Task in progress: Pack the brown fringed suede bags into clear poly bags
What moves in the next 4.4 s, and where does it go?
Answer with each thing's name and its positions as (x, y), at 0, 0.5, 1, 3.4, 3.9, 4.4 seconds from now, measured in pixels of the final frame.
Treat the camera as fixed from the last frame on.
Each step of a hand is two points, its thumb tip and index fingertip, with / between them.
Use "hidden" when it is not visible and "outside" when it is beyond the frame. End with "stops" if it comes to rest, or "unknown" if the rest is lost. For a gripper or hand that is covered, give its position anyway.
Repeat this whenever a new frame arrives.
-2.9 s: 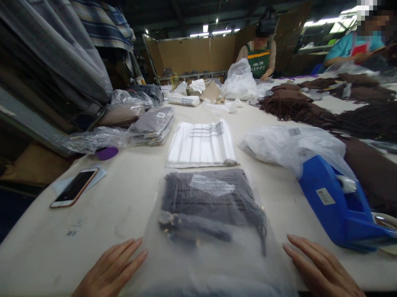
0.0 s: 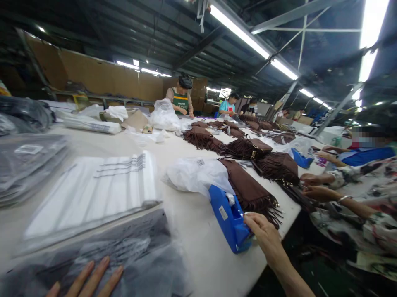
dark suede bag in clear poly bag: hidden hidden (99, 293) hidden (103, 291) (104, 283)
strip of clear tape: (243, 215) (258, 239) (172, 286) hidden hidden hidden
strip of clear tape: hidden hidden hidden (252, 238) outside outside
right hand: (245, 213)/(245, 222) (256, 243)/(253, 251) (165, 282)/(170, 293) (253, 245)/(251, 250) outside outside

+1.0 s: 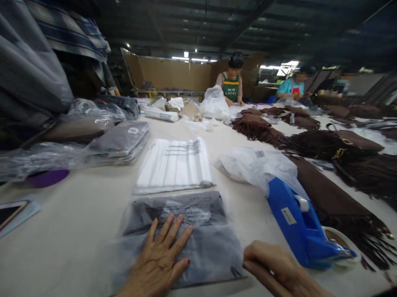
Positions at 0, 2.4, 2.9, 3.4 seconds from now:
strip of clear tape: hidden (344, 263) (185, 256) (144, 227)
right hand: (237, 258)/(240, 268) (348, 274)/(337, 276) (175, 251)/(181, 263) (147, 234)/(146, 231)

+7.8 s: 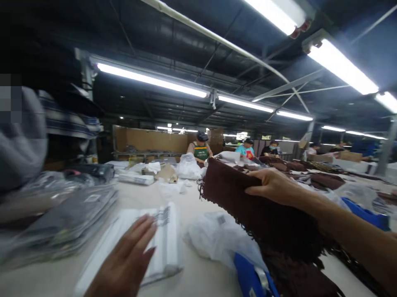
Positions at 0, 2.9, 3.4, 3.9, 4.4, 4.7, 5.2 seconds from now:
brown fringed suede bag: (257, 206) hidden outside outside outside outside outside

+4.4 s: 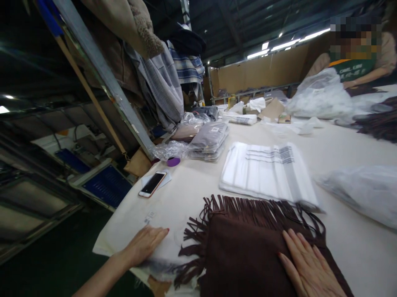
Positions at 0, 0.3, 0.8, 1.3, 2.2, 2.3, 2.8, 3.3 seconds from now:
brown fringed suede bag: (261, 254) (259, 254) (257, 257) (257, 256) (262, 256) (264, 258) (265, 263) (262, 262)
left hand: (160, 234)/(170, 235) (183, 267)/(183, 269) (186, 240)/(185, 240) (206, 270)/outside (237, 271)/(234, 233) (254, 281)/(242, 234) (202, 220)/(202, 217) (219, 220)/(222, 222)
right hand: (299, 272)/(278, 253) (299, 275)/(279, 256) (297, 276)/(277, 255) (299, 276)/(277, 258) (298, 274)/(277, 256) (299, 273)/(276, 255) (323, 259)/(320, 230) (300, 267)/(295, 244)

